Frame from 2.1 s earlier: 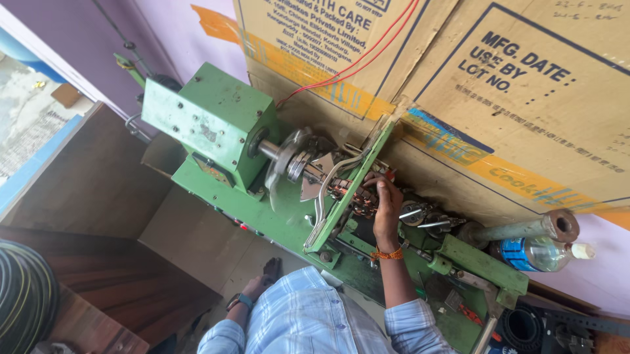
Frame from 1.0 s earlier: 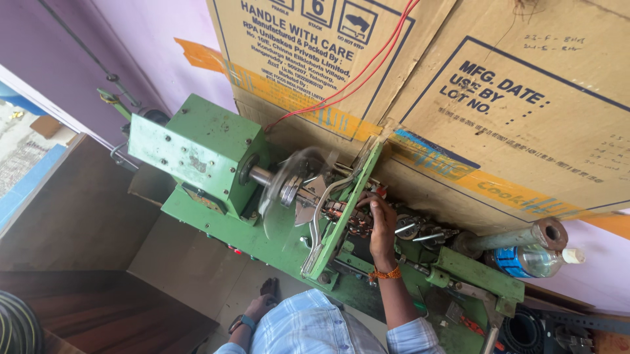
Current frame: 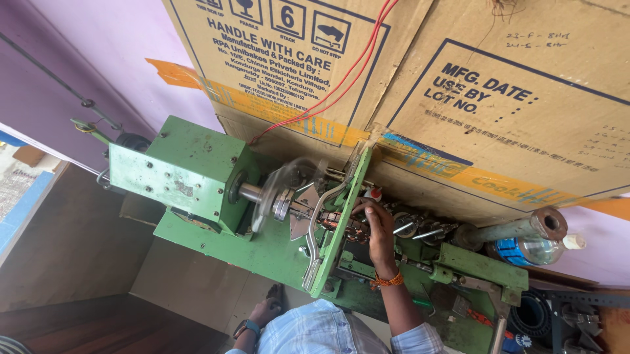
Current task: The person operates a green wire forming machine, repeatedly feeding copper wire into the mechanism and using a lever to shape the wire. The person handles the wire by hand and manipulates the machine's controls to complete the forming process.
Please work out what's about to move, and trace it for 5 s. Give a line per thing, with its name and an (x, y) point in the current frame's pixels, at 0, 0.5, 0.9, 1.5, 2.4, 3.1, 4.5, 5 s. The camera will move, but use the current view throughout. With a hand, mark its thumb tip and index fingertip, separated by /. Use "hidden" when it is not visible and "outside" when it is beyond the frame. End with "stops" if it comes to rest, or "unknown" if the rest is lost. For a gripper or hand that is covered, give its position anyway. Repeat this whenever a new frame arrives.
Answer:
steel lever handle: (499, 336) (499, 336) (499, 336) (499, 336) (499, 336) (499, 336) (507, 350) (505, 350)
curved metal winding arm: (266, 202) (266, 202) (266, 202) (266, 202) (266, 202) (266, 202) (284, 185) (278, 214)
left hand: (286, 304)/(285, 299) (288, 302)/(288, 297) (290, 302)/(289, 297) (289, 301)/(289, 295) (285, 299)/(284, 294) (237, 291)/(239, 286) (325, 161)/(321, 153) (321, 261)/(311, 244)
right hand: (370, 207)/(354, 214) (369, 208)/(354, 215) (368, 208)/(353, 215) (368, 206)/(354, 214) (368, 206)/(354, 212) (384, 207)/(379, 199) outside (493, 353)/outside

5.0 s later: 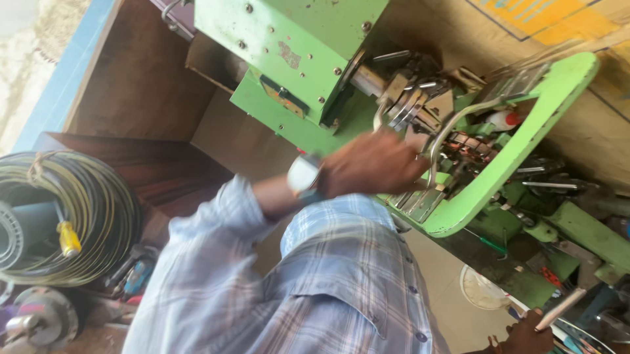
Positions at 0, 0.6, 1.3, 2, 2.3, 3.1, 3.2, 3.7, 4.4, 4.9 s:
copper-wound stator: (472, 150) (472, 150) (472, 150) (472, 150) (482, 152) (507, 153) (507, 153) (496, 153) (492, 164) (487, 159)
steel lever handle: (559, 310) (584, 322) (622, 319) outside outside hidden hidden hidden hidden hidden
curved metal winding arm: (382, 114) (365, 137) (365, 135) (367, 137) (366, 137) stops
left hand: (423, 186)/(416, 163) (393, 219)/(394, 195) (398, 219)/(407, 186) (404, 223)/(411, 184) (402, 215)/(414, 188) (371, 145)/(371, 130) (407, 156)/(411, 139) (444, 148)/(446, 126) (448, 172)/(454, 164) (416, 163)/(417, 149)
right hand: (540, 305)/(529, 316) (621, 351)/(604, 351) outside outside (502, 170)/(517, 142) (501, 160)/(512, 142) (497, 160)/(510, 140) (483, 162)/(495, 142) (482, 168)/(502, 151) (477, 164)/(498, 149)

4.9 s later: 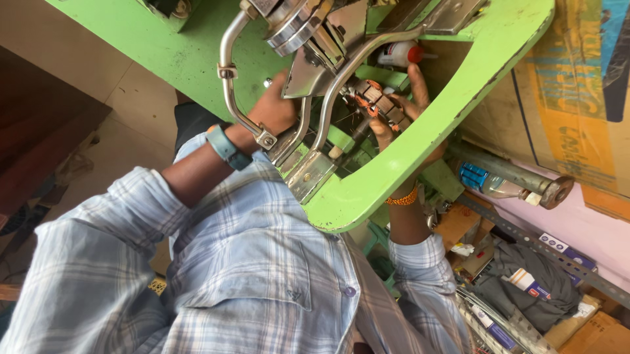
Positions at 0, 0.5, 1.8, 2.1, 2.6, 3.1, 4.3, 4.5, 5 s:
copper-wound stator: (382, 104) (380, 99) (374, 95) (374, 95) (374, 95) (372, 96) (370, 91) (372, 93) (368, 90)
steel lever handle: hidden hidden (419, 234) (403, 232) (408, 226) (409, 246) stops
curved metal winding arm: (227, 72) (227, 72) (227, 72) (227, 72) (227, 72) (227, 72) outside (238, 31) (229, 60)
left hand: (303, 88)/(305, 68) (234, 46)/(261, 33) (238, 42)/(302, 42) (229, 38)/(303, 49) (234, 30)/(297, 53) outside outside (286, 95)/(267, 81) (275, 154)/(272, 127)
right hand: (372, 111)/(394, 93) (370, 109)/(391, 85) (435, 233)/(419, 236) (406, 247)/(385, 244) (425, 227)/(421, 227) (350, 89)/(367, 65) (348, 92)/(369, 66) (347, 92)/(371, 71) (346, 90)/(369, 64)

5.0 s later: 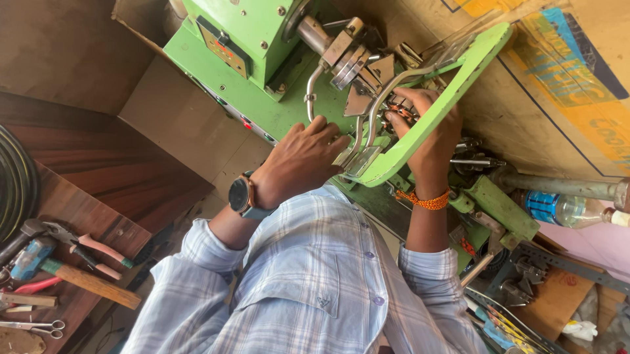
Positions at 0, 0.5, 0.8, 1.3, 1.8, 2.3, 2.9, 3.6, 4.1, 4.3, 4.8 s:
copper-wound stator: (404, 111) (408, 109) (410, 109) (408, 109) (407, 108) (409, 106) (410, 103) (402, 116) (412, 125) stops
curved metal winding arm: (310, 97) (312, 97) (312, 97) (323, 75) stops
left hand: (338, 172)/(336, 151) (337, 175)/(345, 149) (341, 174)/(365, 140) (332, 163)/(343, 128) (194, 101)/(190, 101) (225, 109)/(207, 106) (250, 183)/(249, 179) (275, 181)/(272, 175) (274, 184)/(272, 178) (273, 185)/(272, 179) (282, 182)/(279, 177)
right hand: (388, 114)/(400, 90) (386, 101)/(401, 92) (392, 103)/(401, 92) (391, 108)/(405, 94) (390, 106)/(403, 94) (392, 102)/(402, 89) (402, 103)/(405, 88) (389, 120)/(403, 98) (453, 143)/(441, 102) (500, 139)/(464, 115) (453, 127)/(435, 124)

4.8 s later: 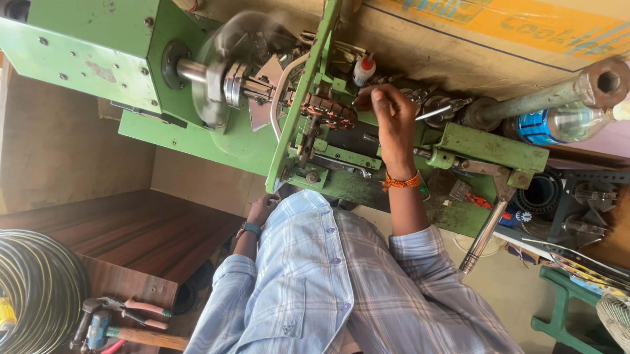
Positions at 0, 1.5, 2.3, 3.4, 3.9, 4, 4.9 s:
right hand: (373, 93)/(361, 96) (341, 108)/(322, 96) (315, 105)/(328, 71) (349, 147)/(346, 115) (346, 130)/(342, 115) (345, 132)/(342, 115) (346, 154)/(356, 124)

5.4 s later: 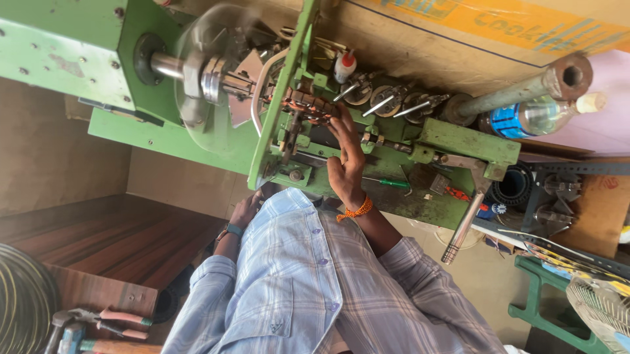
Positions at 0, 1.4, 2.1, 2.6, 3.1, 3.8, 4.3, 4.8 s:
steel lever handle: (463, 228) (463, 228) (463, 228) (463, 228) (474, 223) (485, 218) (484, 221) (481, 213)
curved metal winding arm: (193, 84) (193, 84) (193, 84) (193, 84) (193, 84) (195, 113) (198, 120) (195, 123)
left hand: (261, 190)/(263, 196) (246, 196)/(252, 203) (252, 193)/(260, 201) (231, 185)/(250, 189) (51, 204)/(86, 177) (238, 161)/(230, 138) (258, 186)/(253, 157) (258, 187)/(254, 155)
right hand: (335, 157)/(333, 120) (354, 66)/(346, 59) (350, 66)/(332, 72) (349, 70)/(336, 59) (521, 138)/(523, 135) (481, 231)/(465, 238) (494, 235)/(484, 240) (472, 224)/(463, 234)

